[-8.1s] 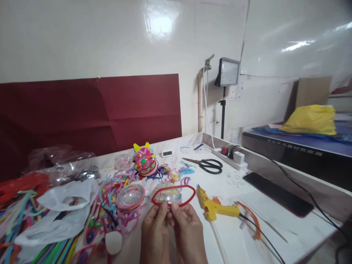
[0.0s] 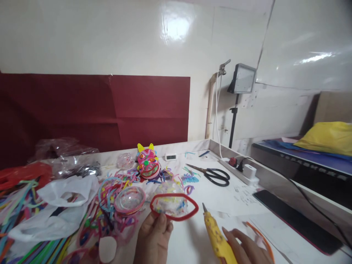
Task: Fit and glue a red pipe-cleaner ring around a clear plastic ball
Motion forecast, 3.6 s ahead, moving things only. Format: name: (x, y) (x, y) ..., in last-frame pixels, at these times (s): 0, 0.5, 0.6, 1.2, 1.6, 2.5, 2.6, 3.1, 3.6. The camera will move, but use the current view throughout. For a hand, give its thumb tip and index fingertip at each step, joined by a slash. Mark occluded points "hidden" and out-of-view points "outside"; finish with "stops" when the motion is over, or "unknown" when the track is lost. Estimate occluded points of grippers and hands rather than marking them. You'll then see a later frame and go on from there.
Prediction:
yellow hot glue gun: hidden hidden (219, 236) (234, 250) stops
left hand: (164, 214)/(162, 208) (167, 211)/(163, 205) (168, 212)/(164, 207) (172, 210)/(165, 206) (170, 212)/(164, 206) (170, 214)/(167, 210) (171, 214)/(167, 210) (170, 215)/(166, 212) (175, 218)/(177, 219)

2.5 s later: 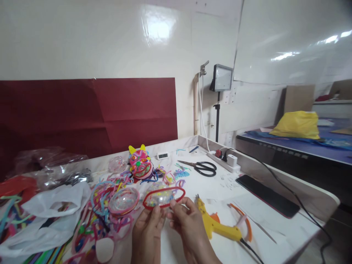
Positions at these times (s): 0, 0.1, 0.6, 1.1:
left hand: (161, 206)/(159, 204) (162, 206)/(159, 204) (162, 208)/(158, 206) (166, 210)/(169, 211)
right hand: (171, 198)/(176, 206) (172, 197)/(176, 206) (172, 201)/(184, 203) (168, 206)/(181, 208)

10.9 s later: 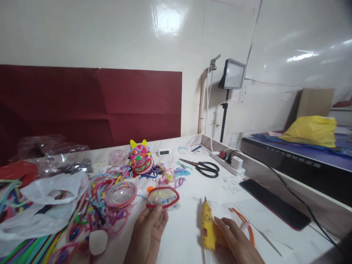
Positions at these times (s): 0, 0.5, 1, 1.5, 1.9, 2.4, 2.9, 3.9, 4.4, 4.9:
clear plastic ball with red pipe-cleaner ring: (163, 197) (164, 199) (166, 199) (166, 199) (165, 199) (164, 198) (163, 197) (160, 197) (160, 198) (157, 201)
yellow hot glue gun: (210, 228) (232, 247) stops
left hand: (163, 207)/(156, 206) (167, 208)/(162, 203) (168, 207)/(165, 199) (167, 207)/(165, 199) (168, 207)/(164, 199) (167, 207)/(164, 200) (167, 206)/(163, 200) (166, 209)/(166, 201) (159, 204)/(164, 203) (170, 213)/(171, 206)
right hand: (225, 240)/(212, 220) (186, 218)/(185, 212) (180, 205)/(183, 217) (180, 207)/(186, 220) (179, 205)/(185, 218) (178, 205)/(183, 216) (176, 203)/(181, 214) (175, 204)/(188, 201) (174, 202)/(190, 204) (169, 208)/(185, 210)

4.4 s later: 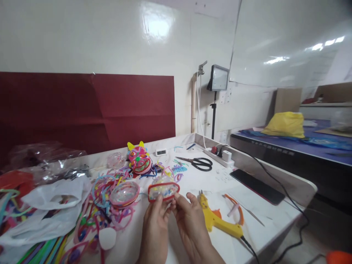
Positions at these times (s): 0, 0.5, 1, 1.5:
clear plastic ball with red pipe-cleaner ring: (163, 190) (160, 193) (157, 194) (161, 192)
left hand: (163, 195)/(167, 194) (173, 201)/(173, 196) (167, 201)/(166, 203) (169, 201)/(168, 204)
right hand: (176, 192)/(189, 193) (172, 197)/(186, 198) (166, 201)/(178, 199) (167, 200)/(176, 200)

